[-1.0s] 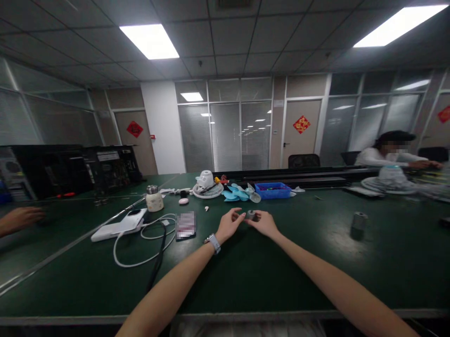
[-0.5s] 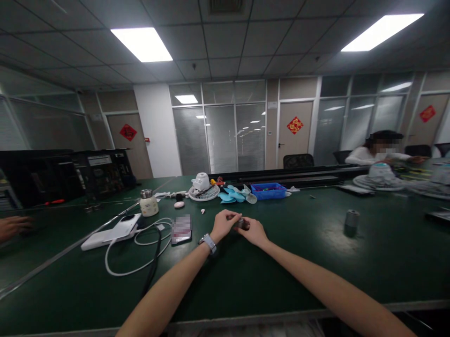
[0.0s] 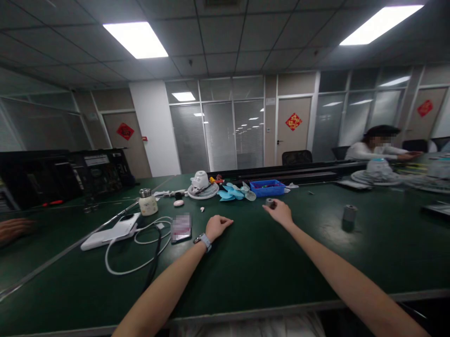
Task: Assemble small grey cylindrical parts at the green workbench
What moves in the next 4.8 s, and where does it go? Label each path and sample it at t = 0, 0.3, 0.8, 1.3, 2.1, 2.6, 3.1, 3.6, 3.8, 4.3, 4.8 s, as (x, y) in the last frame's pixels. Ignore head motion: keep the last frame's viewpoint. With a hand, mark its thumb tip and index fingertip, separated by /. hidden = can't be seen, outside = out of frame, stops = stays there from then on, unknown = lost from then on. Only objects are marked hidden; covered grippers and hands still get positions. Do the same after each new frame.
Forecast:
small grey metal cylinder: (270, 203) (282, 207) (282, 209) (282, 209) (282, 208) (241, 218) (239, 218) (284, 207) stops
tiny dark screw: hidden (231, 223) (230, 226) (284, 194) hidden hidden (232, 212) (232, 220) (231, 223) (232, 223) hidden
left hand: (232, 221)/(232, 222) (227, 215)/(227, 216) (221, 215)/(222, 214) (223, 215)/(223, 214) (224, 217)/(223, 214) (237, 214)/(237, 212) (231, 213)/(231, 213) (230, 217)/(229, 217) (225, 213)/(224, 214) (225, 215)/(225, 216) (226, 217)/(226, 216)
right hand: (264, 207)/(268, 204) (277, 210)/(283, 206) (232, 229)/(226, 227) (286, 198)/(281, 192) (278, 210)/(281, 203) (235, 224)/(236, 216) (235, 223)/(238, 215) (278, 209)/(285, 205) (263, 209)/(267, 197) (241, 224)/(231, 224) (286, 201)/(279, 196)

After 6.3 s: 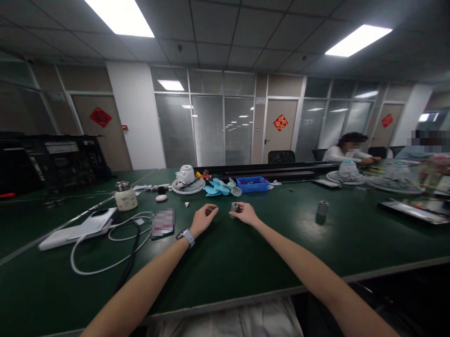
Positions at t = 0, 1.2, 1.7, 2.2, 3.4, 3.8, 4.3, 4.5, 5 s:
small grey metal cylinder: (235, 207) (271, 201) (268, 203) (268, 203) (269, 201) (226, 211) (223, 213) (222, 213) (254, 198)
tiny dark screw: hidden hidden hidden hidden hidden hidden (218, 201) (218, 204) (216, 211)
left hand: (217, 209)/(217, 208) (213, 211)/(213, 210) (207, 210)/(208, 209) (208, 211)/(209, 210) (210, 213)/(209, 210) (223, 208)/(223, 205) (217, 204)/(217, 204) (214, 212)/(214, 213) (214, 214)/(214, 213)
right hand: (232, 214)/(233, 204) (266, 202)/(270, 198) (219, 222)/(215, 216) (264, 193)/(260, 190) (264, 203)/(269, 199) (222, 215)/(223, 207) (218, 219)/(222, 212) (218, 219)/(222, 212) (248, 200)/(253, 197)

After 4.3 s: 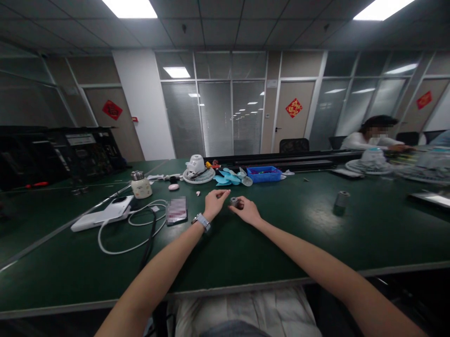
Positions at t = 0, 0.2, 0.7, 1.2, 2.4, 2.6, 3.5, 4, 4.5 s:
small grey metal cylinder: (235, 202) (234, 203) (266, 189) (279, 192) (279, 195) (279, 195) (280, 192) (238, 203) (235, 203)
tiny dark screw: (230, 191) (229, 194) (228, 201) (226, 207) hidden hidden hidden hidden (232, 191)
left hand: (229, 193)/(228, 193) (226, 201)/(225, 202) (226, 203)/(225, 202) (218, 202)/(220, 199) (224, 203)/(221, 200) (225, 204)/(221, 201) (223, 206)/(222, 202) (237, 197)/(237, 196) (231, 193)/(229, 194)
right hand: (230, 208)/(234, 201) (230, 208)/(233, 202) (261, 190)/(265, 187) (274, 192)/(282, 185) (281, 187)/(279, 184) (280, 187)/(279, 185) (275, 194)/(282, 189) (232, 209)/(233, 205) (232, 210)/(232, 204)

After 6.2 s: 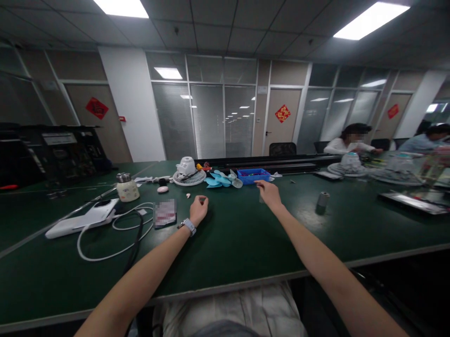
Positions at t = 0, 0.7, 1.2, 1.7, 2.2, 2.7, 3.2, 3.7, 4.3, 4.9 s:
small grey metal cylinder: (262, 197) (262, 197) (263, 195) (225, 204) (228, 202) (269, 193) stops
left hand: (207, 199)/(205, 198) (208, 199)/(206, 199) (209, 200)/(206, 198) (224, 200)/(225, 198) (219, 206)/(219, 206) (210, 200)/(212, 199) stops
right hand: (258, 187)/(252, 183) (264, 188)/(259, 185) (259, 198)/(262, 193) (221, 210)/(220, 203) (226, 204)/(227, 197) (264, 195)/(272, 190) (220, 212)/(214, 211) (269, 187)/(265, 183) (270, 185)/(270, 182) (266, 189)/(268, 185)

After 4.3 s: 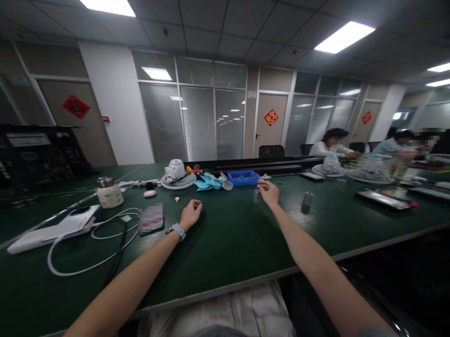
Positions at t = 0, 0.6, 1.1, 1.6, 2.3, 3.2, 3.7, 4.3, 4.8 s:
small grey metal cylinder: (257, 196) (257, 196) (227, 200) (216, 207) (251, 195) (252, 197) (252, 197) (253, 194) (215, 208)
left hand: (201, 204)/(200, 203) (202, 205)/(200, 203) (207, 203)/(205, 201) (213, 198)/(213, 197) (208, 210)/(207, 209) (199, 206)/(199, 204) (200, 206)/(200, 204) (201, 207)/(200, 205) (213, 203)/(214, 200)
right hand: (259, 187)/(258, 184) (254, 191)/(257, 186) (225, 205)/(228, 198) (212, 212)/(215, 204) (249, 198)/(254, 194) (211, 212)/(207, 213) (254, 190)/(252, 188) (249, 195)/(254, 189) (210, 212)/(211, 206)

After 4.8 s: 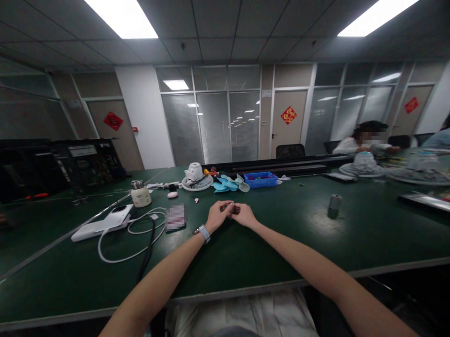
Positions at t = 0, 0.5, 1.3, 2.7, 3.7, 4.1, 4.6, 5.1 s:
small grey metal cylinder: (233, 210) (230, 208) (274, 199) (274, 199) (234, 208) (233, 208) (272, 195) (275, 200)
tiny dark screw: hidden hidden (225, 213) hidden hidden (226, 203) (226, 208) (225, 213)
left hand: (231, 205)/(232, 202) (226, 210)/(226, 209) (216, 202)/(218, 206) (220, 204)/(221, 209) (232, 204)/(232, 203) (226, 204)/(226, 204) (225, 210)/(225, 209) (216, 205)/(215, 204)
right hand: (228, 214)/(229, 208) (227, 215)/(228, 208) (248, 202)/(250, 188) (273, 191)/(272, 190) (230, 214)/(228, 204) (229, 215)/(229, 204) (266, 196)/(270, 191) (244, 203)/(244, 194)

